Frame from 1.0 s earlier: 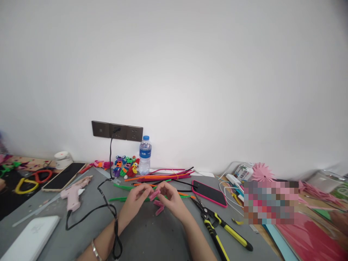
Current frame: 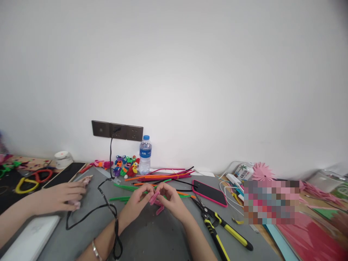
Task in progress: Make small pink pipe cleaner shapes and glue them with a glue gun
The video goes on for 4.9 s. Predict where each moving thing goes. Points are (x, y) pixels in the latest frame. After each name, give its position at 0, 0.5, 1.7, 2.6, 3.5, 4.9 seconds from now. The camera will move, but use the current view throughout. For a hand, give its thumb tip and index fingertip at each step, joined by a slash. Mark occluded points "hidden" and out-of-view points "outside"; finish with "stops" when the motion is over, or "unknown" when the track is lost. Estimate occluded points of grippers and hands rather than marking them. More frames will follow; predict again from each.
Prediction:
folded pink pipe cleaner piece: (154, 197) (155, 198) (160, 191) (159, 191) (158, 190) (154, 190)
left hand: (154, 191)/(153, 198) (154, 192)/(152, 199) (149, 184)/(150, 193) (148, 183)/(147, 198) (149, 186)/(153, 182) (151, 191)/(152, 191)
right hand: (156, 195)/(157, 195) (157, 194)/(158, 195) (163, 188)/(163, 189) (163, 188)/(163, 189) (161, 187)/(161, 189) (158, 190)/(159, 189)

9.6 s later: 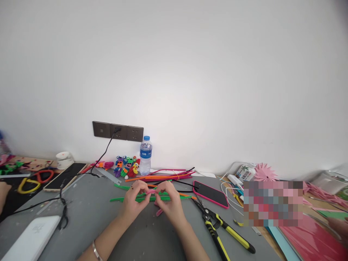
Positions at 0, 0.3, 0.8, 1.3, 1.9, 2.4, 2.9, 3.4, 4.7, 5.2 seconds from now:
left hand: (147, 191)/(147, 194) (147, 191)/(148, 194) (148, 191)/(148, 182) (150, 190)/(149, 187) (150, 189)/(150, 188) (150, 189)/(151, 189) stops
right hand: (159, 194)/(157, 195) (160, 194)/(158, 195) (160, 192)/(157, 194) (158, 191)/(156, 195) (157, 191)/(156, 186) (159, 189)/(157, 188) (157, 191)/(153, 190) (157, 192)/(154, 192) (158, 188)/(157, 189) (158, 190)/(158, 191)

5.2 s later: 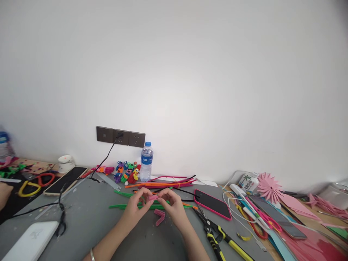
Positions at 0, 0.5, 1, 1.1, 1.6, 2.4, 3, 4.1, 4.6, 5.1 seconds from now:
pink hot glue gun: hidden hidden outside outside outside outside (80, 188) (151, 174) (179, 201) (171, 208)
folded pink pipe cleaner piece: (153, 197) (154, 197) (153, 196) (153, 196) (153, 198) (153, 195) (153, 192) (150, 190) (149, 189) (149, 192)
right hand: (158, 197)/(159, 198) (159, 197)/(159, 198) (157, 198)/(157, 199) (157, 199)/(158, 199) (159, 196)/(159, 198) (112, 204)/(105, 196) (52, 206)/(62, 202) (148, 191)/(148, 194) (176, 204)/(172, 199) (171, 207)/(160, 217)

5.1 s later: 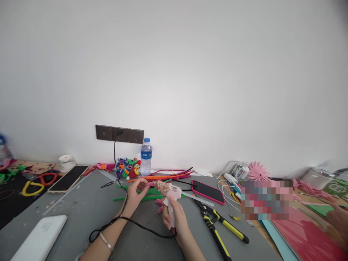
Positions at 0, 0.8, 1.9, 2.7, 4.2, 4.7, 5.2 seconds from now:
pink hot glue gun: (171, 195) (169, 196) (171, 194) (174, 194) (175, 187) (84, 191) (73, 195)
right hand: (171, 195)/(162, 205) (169, 197)/(159, 205) (170, 195)/(164, 208) (172, 195)/(170, 210) (175, 190)/(170, 195) (86, 208)/(92, 195) (58, 227)/(73, 203)

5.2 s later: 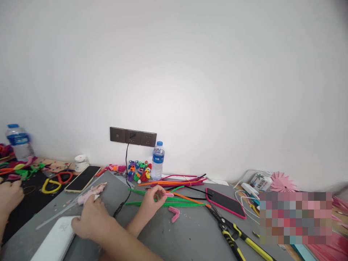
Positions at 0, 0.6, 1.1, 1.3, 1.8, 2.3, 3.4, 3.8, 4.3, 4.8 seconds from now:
pink hot glue gun: (90, 196) (101, 201) (101, 201) (101, 201) (101, 201) (101, 201) (101, 201) (101, 201) hidden hidden
folded pink pipe cleaner piece: (169, 194) (166, 190) (164, 189) (165, 191) (170, 197) (173, 203) stops
folded pink pipe cleaner piece: (175, 217) (175, 217) (174, 217) (179, 208) (183, 197) (177, 200) (175, 205) stops
left hand: (166, 195)/(165, 197) (163, 191)/(161, 192) (161, 190)/(159, 192) (162, 191)/(160, 193) (167, 197)/(164, 198) (171, 203)/(168, 204) (172, 204)/(169, 204) (174, 203)/(170, 204) (172, 202)/(167, 201) (172, 203)/(167, 203)
right hand: (74, 228)/(87, 204) (176, 203)/(172, 207) (172, 215)/(175, 218) (178, 205)/(178, 209) (184, 198)/(184, 200) (180, 199)/(180, 205) (177, 202)/(177, 208) stops

